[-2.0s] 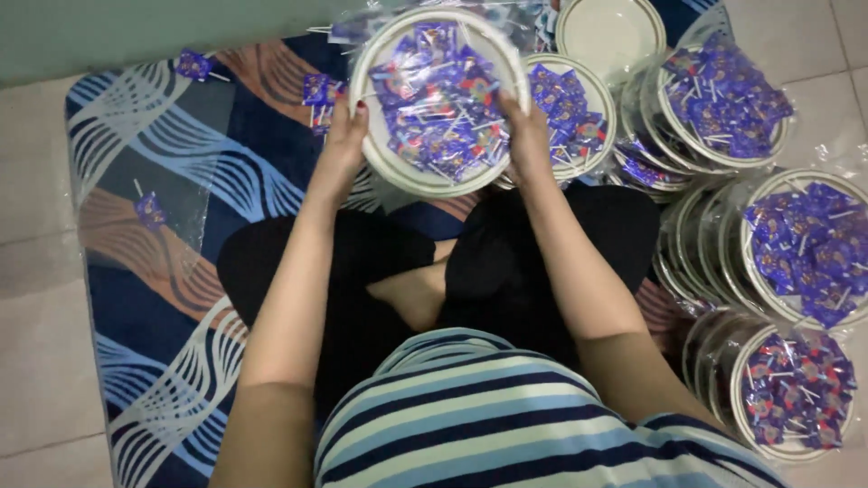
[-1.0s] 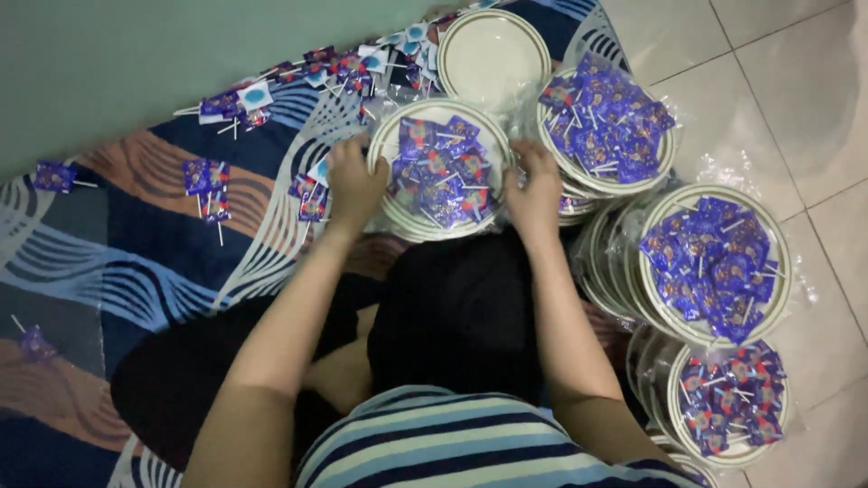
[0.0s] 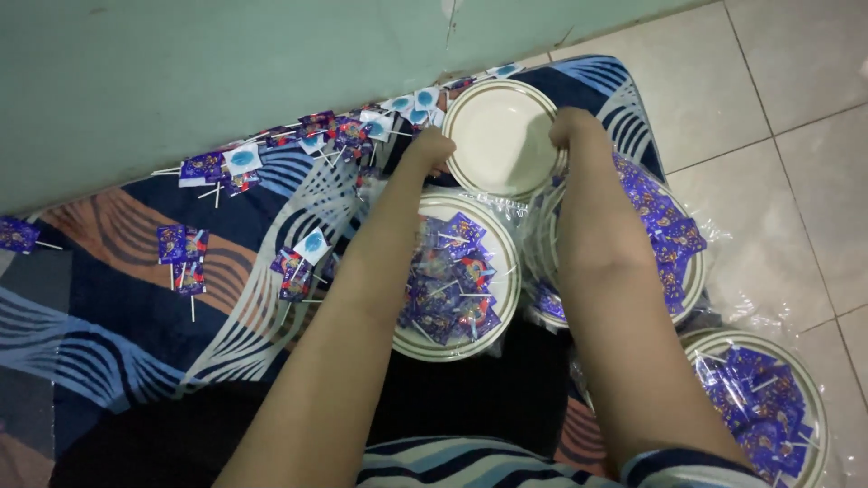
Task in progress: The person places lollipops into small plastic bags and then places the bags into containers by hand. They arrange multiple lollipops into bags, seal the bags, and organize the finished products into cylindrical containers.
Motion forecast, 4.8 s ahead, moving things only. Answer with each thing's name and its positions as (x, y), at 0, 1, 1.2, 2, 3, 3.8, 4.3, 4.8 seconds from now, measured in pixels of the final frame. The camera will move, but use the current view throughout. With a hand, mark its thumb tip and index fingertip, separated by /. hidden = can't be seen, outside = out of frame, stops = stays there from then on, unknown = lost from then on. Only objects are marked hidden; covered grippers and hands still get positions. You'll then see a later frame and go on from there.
cream plate with striped rim: (503, 137) (424, 163) (400, 172) (254, 255) (262, 369) stops
pile of wrapped lollipops: (298, 152) (298, 152) (298, 152) (298, 152) (298, 152) (297, 208) (266, 248) (263, 253)
left hand: (451, 148)/(442, 142) (380, 198)/(376, 189) (352, 207)/(345, 192) (213, 284)/(213, 272) (208, 298)/(175, 260) (244, 216)/(233, 180) (197, 307)/(202, 270) (230, 249)/(223, 210)
right hand: (560, 142)/(560, 134) (482, 163)/(472, 127) (450, 169)/(442, 133) (313, 233)/(294, 190) (314, 251)/(289, 199) (348, 152)/(345, 147) (295, 251)/(298, 239) (238, 219)/(244, 172)

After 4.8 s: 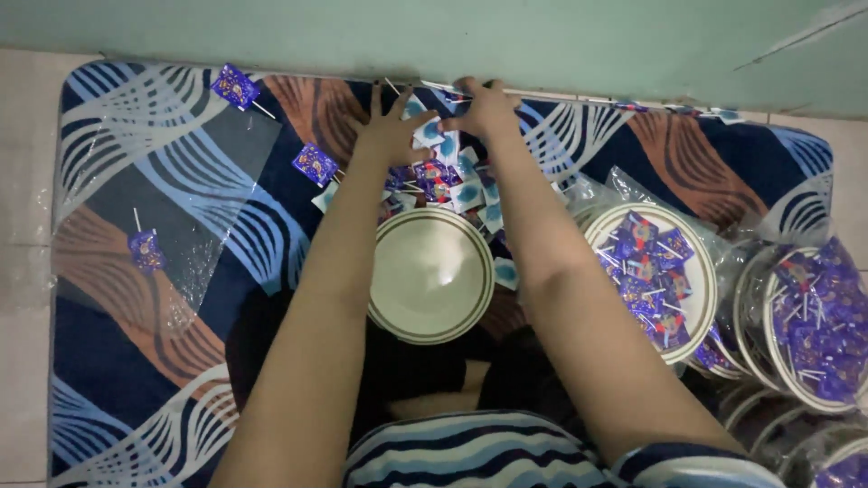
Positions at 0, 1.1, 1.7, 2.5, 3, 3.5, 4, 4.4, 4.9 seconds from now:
cream plate with striped rim: (426, 275) (426, 275) (426, 275) (426, 275) (426, 275) (426, 275) (435, 260) (462, 316) (419, 270)
clear plastic bag: (170, 217) (170, 217) (170, 217) (189, 189) (243, 193) (359, 159) (344, 159) stops
pile of wrapped lollipops: (431, 169) (393, 193) (399, 182) (430, 171) stops
white and blue wrapped lollipop: hidden (423, 278) (423, 278) (422, 210) (474, 180) stops
left hand: (433, 153)/(435, 113) (301, 118)/(278, 81) (374, 199)/(378, 190) (226, 257)/(186, 227) (300, 221)/(283, 212) (340, 216)/(297, 194) (337, 217)/(336, 217) (330, 215)/(330, 214) (357, 228)/(349, 218)
right hand: (440, 127)/(458, 85) (412, 165)/(425, 107) (487, 168)/(485, 158) (425, 211)/(447, 178) (431, 262)/(427, 247) (438, 215)/(441, 189) (475, 251)/(500, 236) (505, 285)/(505, 267) (472, 258)/(476, 241)

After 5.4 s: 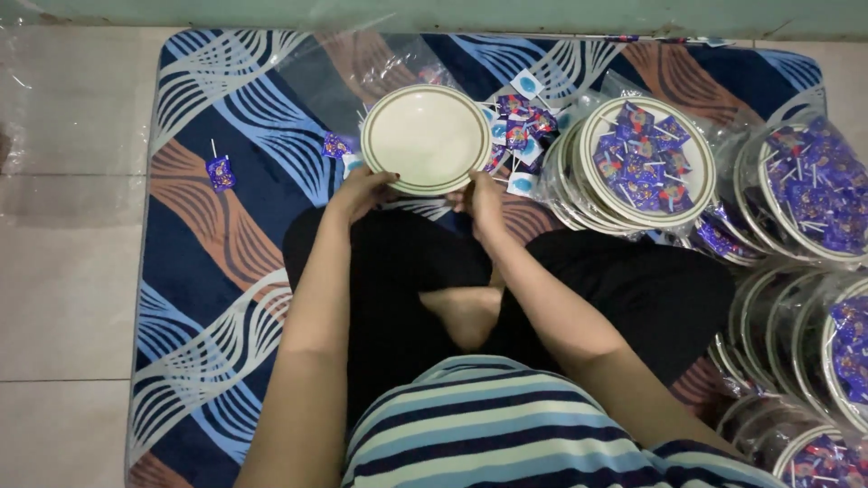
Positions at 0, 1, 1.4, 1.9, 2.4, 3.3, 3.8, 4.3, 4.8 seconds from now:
cream plate with striped rim: (426, 140) (495, 104) (491, 105) (486, 106) (480, 111) (462, 113) (454, 128) (451, 124) (466, 136)
clear plastic bag: (414, 115) (486, 138) (487, 136) (481, 131) (475, 131) (461, 138) (453, 140) (450, 136) (464, 145)
left hand: (402, 175)/(397, 161) (437, 236)/(428, 154) (412, 182)/(421, 177) (417, 191)/(417, 191) (401, 143)/(407, 146) (405, 200)/(414, 183) (390, 140)/(392, 155) (388, 165)/(380, 152) (398, 173)/(405, 158)
right hand: (470, 169)/(468, 175) (456, 206)/(466, 191) (522, 205)/(529, 190) (532, 168)/(523, 175) (509, 170)/(516, 186) (515, 135)/(515, 140) (474, 160)/(481, 164) (521, 155)/(523, 148) (518, 148)/(521, 161)

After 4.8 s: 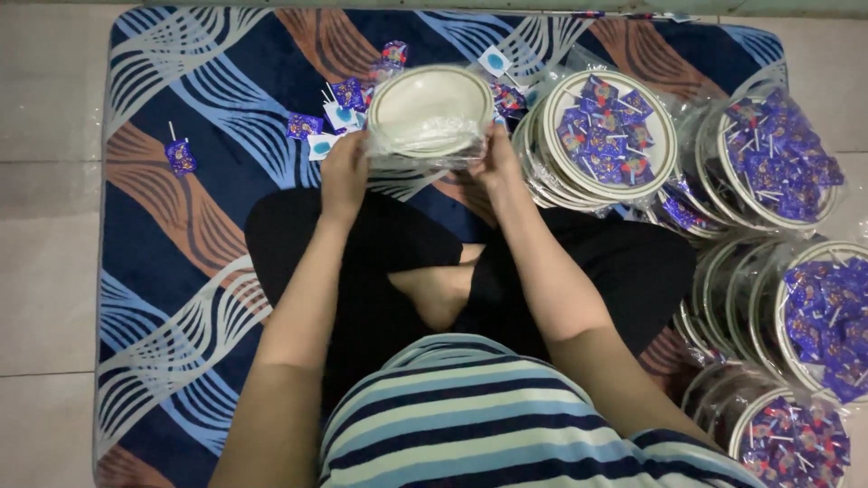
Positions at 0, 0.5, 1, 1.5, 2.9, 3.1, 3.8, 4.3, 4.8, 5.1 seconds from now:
cream plate with striped rim: (430, 113) (416, 113) (421, 108) (422, 113) (412, 141) (412, 122) (409, 110) stops
clear plastic bag: (429, 122) (418, 126) (422, 121) (422, 127) (412, 147) (412, 128) (410, 115) stops
handful of wrapped lollipops: hidden hidden hidden hidden hidden hidden hidden (310, 124) (317, 94) (324, 77)
purple and red wrapped lollipop: hidden hidden hidden hidden hidden hidden hidden (483, 89) (494, 58) (483, 77)
left hand: (361, 152)/(367, 135) (358, 110)/(369, 115) (367, 158)/(362, 141) (362, 115)/(364, 126) (365, 152)/(359, 123) (362, 143)/(356, 114) (354, 153)/(345, 83) (311, 126)/(313, 123) (311, 98)/(294, 60) (318, 72)/(308, 59)
right hand: (485, 125)/(489, 139) (467, 149)/(475, 134) (482, 117)/(490, 121) (485, 111)/(484, 125) (455, 154)/(473, 131) (457, 139)/(475, 114) (480, 126)/(473, 62) (502, 90)/(493, 80) (508, 65)/(505, 58) (501, 87)/(493, 79)

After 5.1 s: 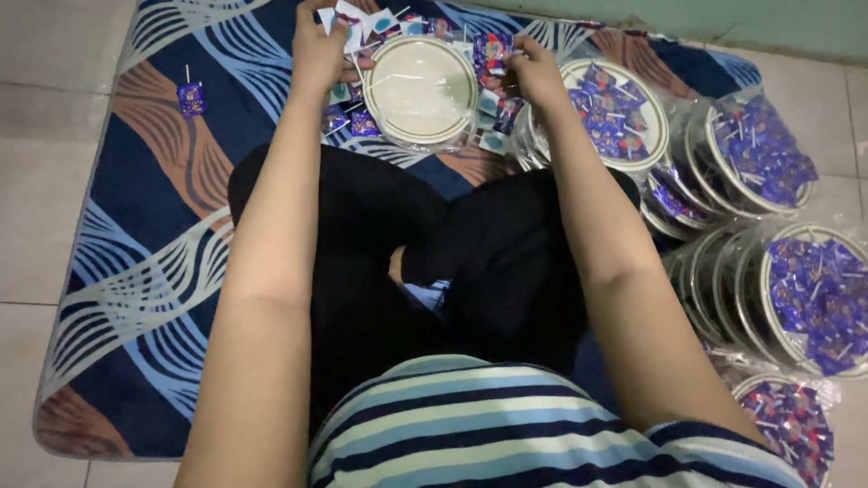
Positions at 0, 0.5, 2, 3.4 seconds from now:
handful of wrapped lollipops: (347, 27) (364, 99) (312, 67) (324, 72)
purple and red wrapped lollipop: (494, 52) (452, 144) (427, 114) (425, 57)
left hand: (342, 21)/(335, 8) (365, 78)/(353, 81) (309, 62)/(294, 59) (320, 67)/(303, 68)
right hand: (510, 57)/(503, 49) (460, 139)/(463, 152) (426, 139)/(420, 117) (403, 107)/(414, 99)

